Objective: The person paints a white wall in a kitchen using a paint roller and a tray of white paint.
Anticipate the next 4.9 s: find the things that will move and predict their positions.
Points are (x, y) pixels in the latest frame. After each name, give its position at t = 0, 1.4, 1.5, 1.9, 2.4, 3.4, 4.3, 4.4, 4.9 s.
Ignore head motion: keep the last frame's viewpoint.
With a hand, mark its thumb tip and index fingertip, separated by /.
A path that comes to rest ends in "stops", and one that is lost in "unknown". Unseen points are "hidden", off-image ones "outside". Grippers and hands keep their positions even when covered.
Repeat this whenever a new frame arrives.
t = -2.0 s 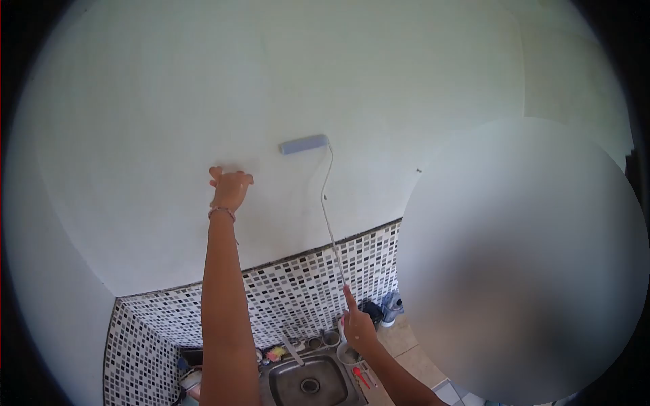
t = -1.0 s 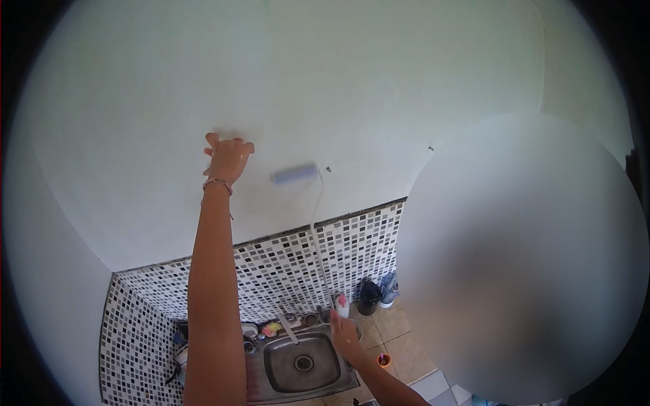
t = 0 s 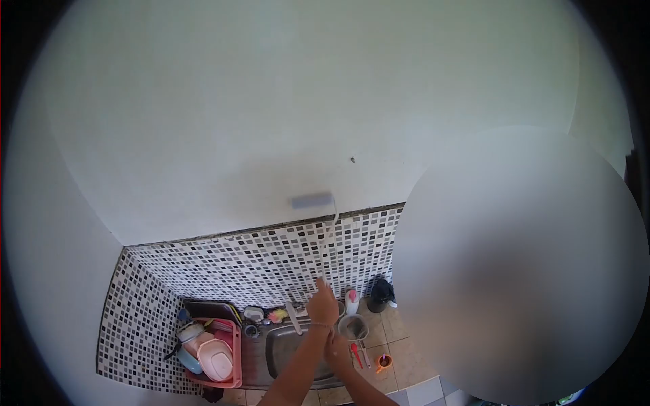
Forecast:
long-handled paint roller: (325, 266) (324, 254) (319, 234) (299, 185) (296, 151) (329, 276) (318, 252) (318, 242) (309, 187)
left hand: (330, 284)/(318, 277) (328, 266)/(317, 261) (327, 252)/(313, 245) (305, 206)/(289, 197) (298, 176)/(285, 167) (336, 295)/(319, 280) (326, 262)/(319, 261) (327, 253)/(320, 254) (309, 184)/(303, 186)
right hand: (330, 324)/(324, 336) (329, 317)/(329, 321) (326, 305)/(327, 309) (299, 272)/(304, 273) (300, 242)/(295, 256) (339, 377)/(346, 354) (347, 351)/(330, 369) (344, 352)/(330, 367) (323, 326)/(319, 323)

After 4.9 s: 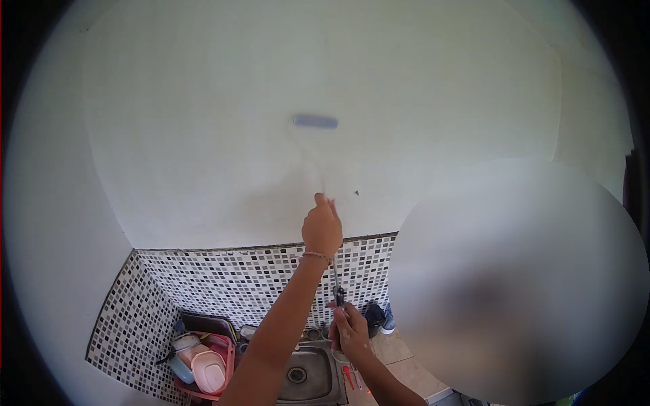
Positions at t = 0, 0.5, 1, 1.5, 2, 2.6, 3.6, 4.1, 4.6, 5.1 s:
long-handled paint roller: (331, 204) (322, 151) (326, 157) (330, 208) (327, 182) (323, 85) (353, 114) (358, 13) (333, 9) (371, 2)
left hand: (331, 202)/(325, 205) (321, 143)/(309, 132) (324, 151)/(310, 134) (329, 212)/(318, 201) (317, 156)/(309, 155) (300, 73)/(299, 75) (329, 103)/(322, 96) (353, 53)/(347, 41) (347, 39)/(354, 65) (399, 2)/(395, 23)
right hand: (335, 309)/(330, 311) (330, 238)/(320, 260) (326, 239)/(323, 262) (334, 313)/(334, 318) (334, 317)/(344, 296) (311, 203)/(333, 221) (386, 245)/(405, 273) (372, 102)/(392, 159) (354, 80)/(365, 136) outside/(498, 72)

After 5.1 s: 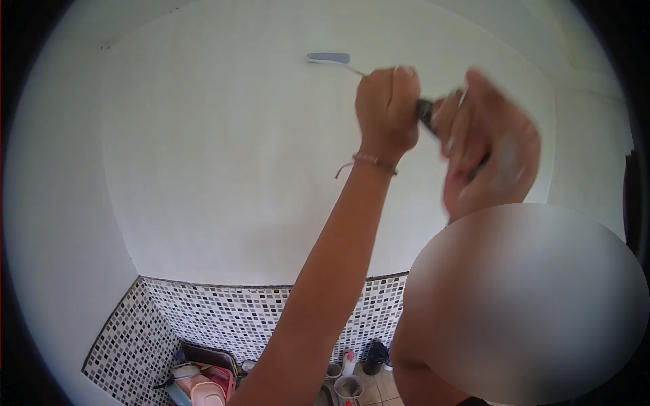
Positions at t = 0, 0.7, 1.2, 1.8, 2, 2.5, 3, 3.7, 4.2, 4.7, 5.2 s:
long-handled paint roller: (391, 91) (351, 59) (346, 52) (340, 47) (339, 42) (337, 11) (333, 5) (359, 6) (390, 42) (431, 120) (371, 176)
left hand: (410, 80)/(406, 98) (400, 59)/(400, 48) (390, 41)/(394, 48) (379, 34)/(383, 51) (371, 25)/(381, 44) outside outside outside (420, 11)/(425, 41) (429, 104)/(410, 128) (346, 198)/(330, 174)
right hand: (478, 81)/(479, 163) outside/(441, 8) outside/(462, 37) (443, 13)/(416, 7) (437, 14)/(408, 7) outside outside outside unknown

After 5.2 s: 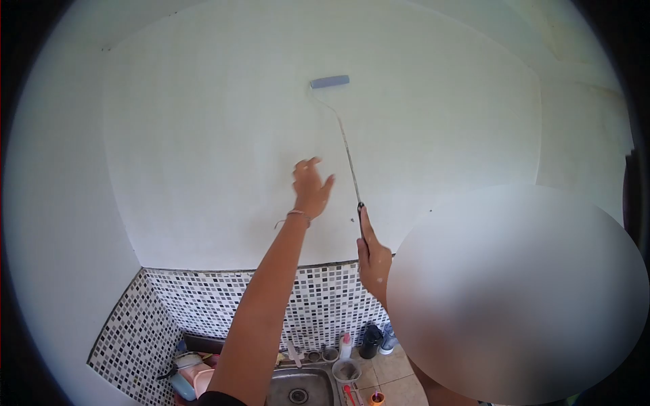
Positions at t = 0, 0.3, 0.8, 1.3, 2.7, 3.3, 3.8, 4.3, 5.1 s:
long-handled paint roller: (349, 157) (325, 146) (319, 141) (310, 54) (320, 108) (331, 76) (331, 21) (342, 6) outside
left hand: (332, 180)/(318, 160) (273, 195)/(267, 163) (265, 193)/(269, 164) (265, 190)/(268, 163) (259, 192)/(268, 162) stops
right hand: (362, 241)/(366, 209) (333, 225)/(338, 195) (322, 211)/(329, 184) (314, 106)/(319, 83) (332, 162)/(335, 138) (358, 119)/(357, 101) (373, 20)/(385, 16) (347, 7)/(361, 1) (331, 8)/(348, 10)

